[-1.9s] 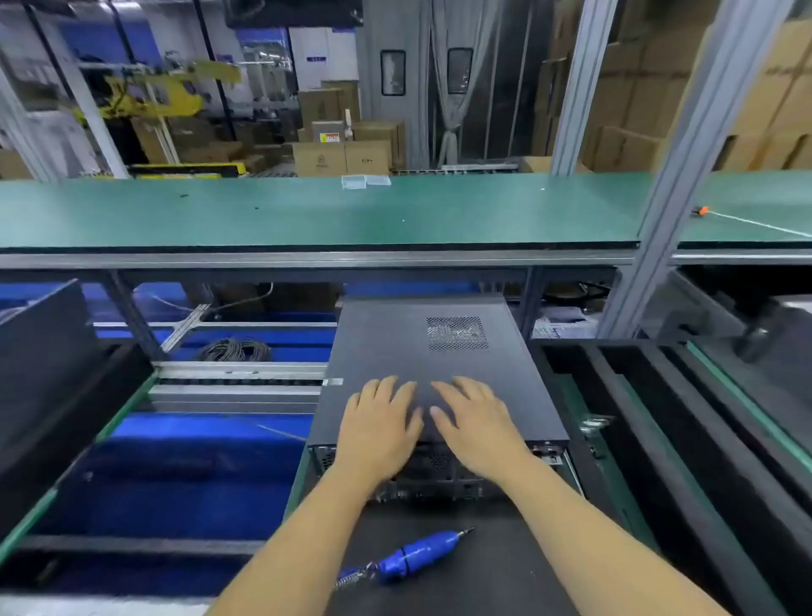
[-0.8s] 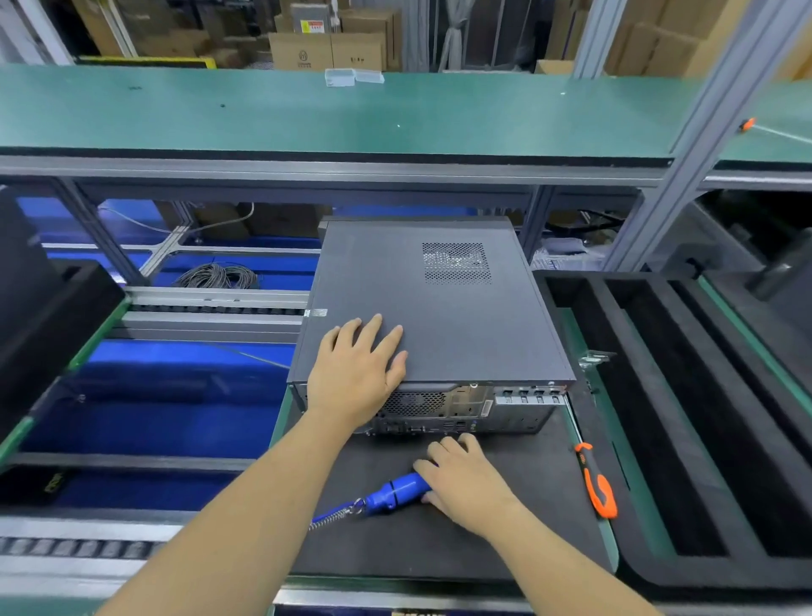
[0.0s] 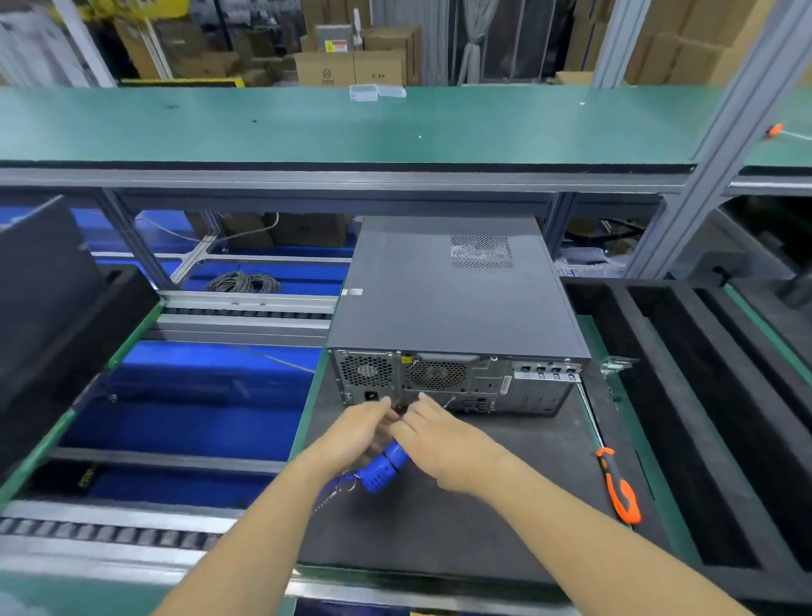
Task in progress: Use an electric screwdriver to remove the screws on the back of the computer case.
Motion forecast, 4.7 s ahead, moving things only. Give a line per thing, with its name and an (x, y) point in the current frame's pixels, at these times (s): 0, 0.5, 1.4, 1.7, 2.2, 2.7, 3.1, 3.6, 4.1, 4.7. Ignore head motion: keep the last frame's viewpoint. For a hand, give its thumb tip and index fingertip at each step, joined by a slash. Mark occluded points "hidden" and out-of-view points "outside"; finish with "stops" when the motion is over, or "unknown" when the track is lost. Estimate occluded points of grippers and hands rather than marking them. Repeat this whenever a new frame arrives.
blue electric screwdriver: (387, 464) (390, 440) (393, 436) (391, 436) (392, 431) (391, 431) (394, 433) (396, 435) (409, 438) (464, 441)
left hand: (393, 404)/(401, 423) (396, 416)/(414, 436) (400, 406)/(414, 432) (397, 403)/(412, 427) (397, 395)/(412, 422) (394, 394)/(419, 413) (401, 400)/(412, 416) (401, 399)/(420, 413) (398, 364)/(414, 386) (458, 410)/(472, 433)
right hand: (426, 444)/(400, 426) (386, 502)/(371, 445) (389, 487)/(378, 448) (389, 481)/(376, 442) (385, 480)/(369, 438) (382, 475)/(368, 441) (384, 483)/(369, 438) (383, 488)/(371, 434) (410, 481)/(405, 449) (474, 514)/(451, 488)

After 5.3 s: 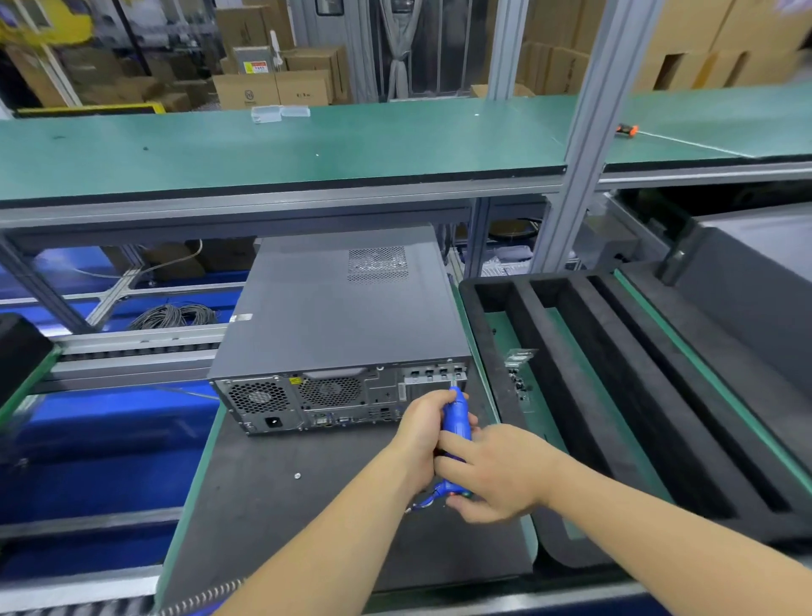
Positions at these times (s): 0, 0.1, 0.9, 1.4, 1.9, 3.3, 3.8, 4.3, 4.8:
blue electric screwdriver: (455, 429) (456, 429) (465, 421) (460, 422) (385, 475) hidden (327, 470) outside hidden
left hand: (457, 399)/(471, 406) (456, 397)/(470, 403) (458, 389)/(475, 397) (458, 358)/(468, 370) (306, 461)/(316, 445) (358, 439)/(383, 437) (326, 476)/(326, 466) outside outside
right hand: (452, 497)/(461, 474) (454, 493)/(463, 472) (473, 482)/(476, 461) (461, 490)/(467, 466) (359, 563)/(383, 535) (388, 436)/(379, 434) (371, 462)/(365, 481) outside outside

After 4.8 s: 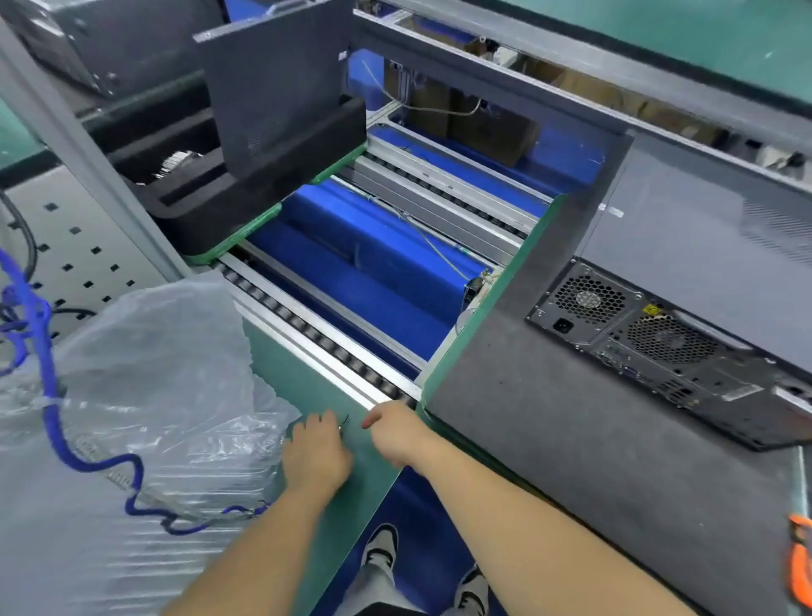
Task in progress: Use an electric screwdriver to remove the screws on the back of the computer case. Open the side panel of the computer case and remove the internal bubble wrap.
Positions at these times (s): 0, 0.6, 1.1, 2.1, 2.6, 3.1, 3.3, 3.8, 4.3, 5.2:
dark gray side panel: (717, 248) (717, 248) (717, 248) (717, 248) (726, 259) (714, 272) (705, 274) (714, 263) outside outside
left hand: (337, 442)/(333, 429) (652, 433)/(660, 445) (703, 466)/(701, 480) (728, 300)/(731, 266) (704, 277)/(684, 239) (685, 358)/(681, 259) (663, 347)/(679, 264) (660, 304)/(703, 268) outside outside
right hand: (387, 434)/(367, 435) (761, 465)/(751, 463) outside outside (803, 338)/(810, 313) (702, 381)/(777, 312) (716, 381)/(775, 318) (749, 349)/(800, 307) outside outside

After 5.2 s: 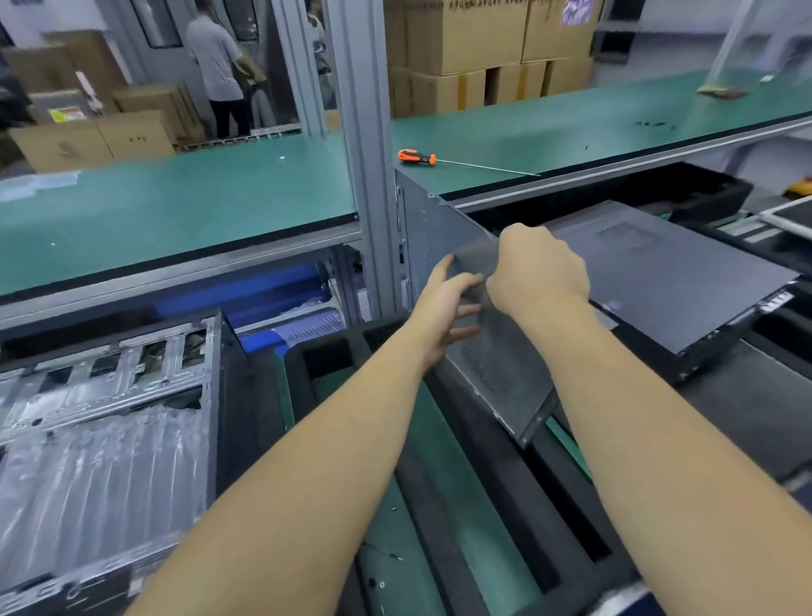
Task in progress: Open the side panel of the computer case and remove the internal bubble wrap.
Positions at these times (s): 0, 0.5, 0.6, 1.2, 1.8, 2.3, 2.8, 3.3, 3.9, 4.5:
dark gray side panel: (480, 318) (492, 345) (504, 343) (512, 327) stops
clear bubble wrap sheet: (101, 495) (101, 495) (101, 495) (101, 495) (74, 500) (113, 483) (87, 481) outside (17, 403) (91, 406)
left hand: (483, 279)/(457, 255) (500, 304)/(491, 284) (499, 305)/(490, 290) (347, 329)/(359, 316) (43, 548)/(76, 519) (69, 530)/(107, 488) (66, 516)/(87, 481) (20, 455)/outside (23, 399)/outside (100, 481)/(91, 448)
right hand: (504, 274)/(512, 267) (510, 298)/(515, 292) (524, 295)/(528, 291) (419, 332)/(415, 309) (180, 467)/(174, 452) (195, 497)/(160, 458) (132, 532)/(160, 460) (70, 424)/(77, 409) (121, 407)/(165, 369) (195, 422)/(226, 409)

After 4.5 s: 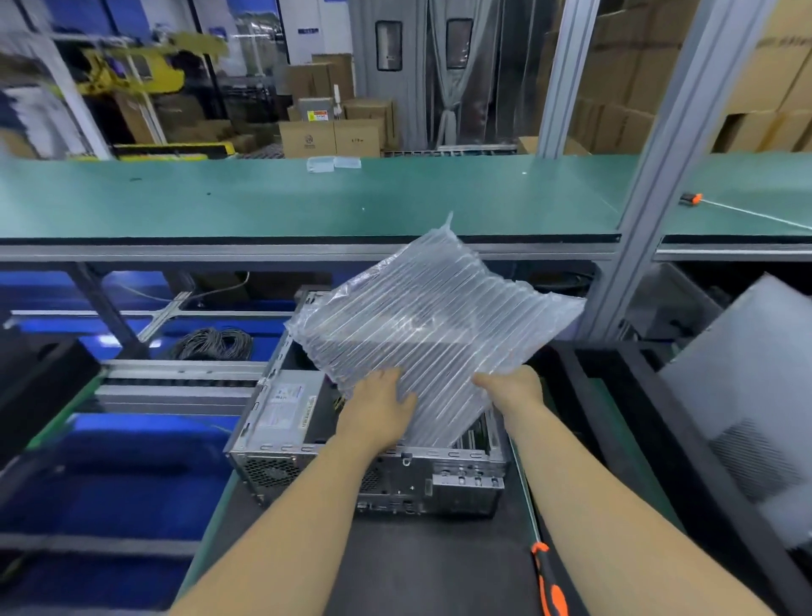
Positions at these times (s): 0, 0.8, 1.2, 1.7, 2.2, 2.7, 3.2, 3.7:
clear bubble wrap sheet: (431, 333) outside outside outside outside outside hidden hidden
left hand: (414, 391)/(400, 365) (337, 460)/(299, 447) outside outside outside outside outside outside
right hand: (477, 374)/(495, 373) (547, 590)/(559, 597) outside outside outside outside outside outside

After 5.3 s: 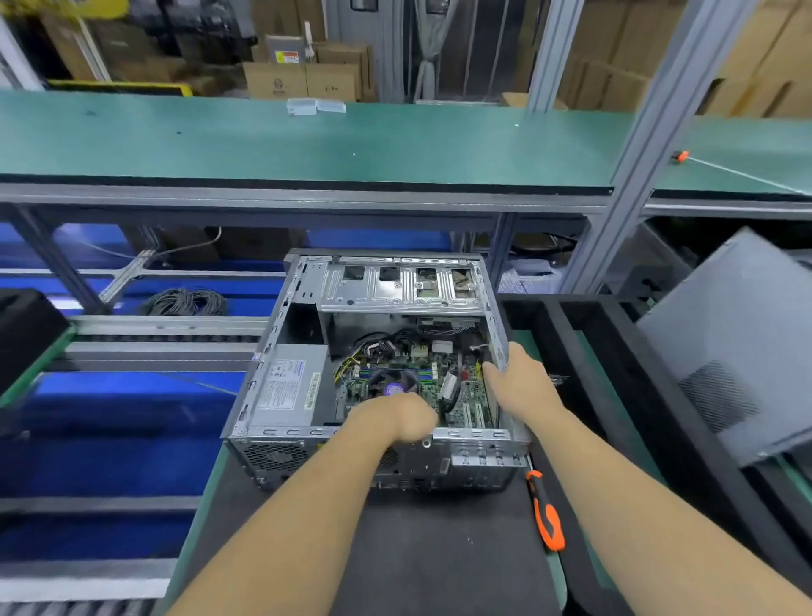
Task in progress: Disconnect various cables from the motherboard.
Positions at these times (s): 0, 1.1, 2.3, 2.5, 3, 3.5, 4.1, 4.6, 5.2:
left hand: (404, 422)/(408, 430) (426, 387)/(413, 406) (417, 388)/(406, 405) (400, 385)/(389, 389) (417, 404)/(406, 366) (424, 418)/(407, 371) (425, 421)/(404, 383) stops
right hand: (490, 360)/(502, 361) (540, 441)/(535, 437) (542, 394)/(533, 393) (488, 334)/(473, 339) (454, 403)/(458, 394) (467, 391)/(465, 398) (465, 377)/(462, 379) (478, 380)/(462, 379) (481, 382)/(465, 381)

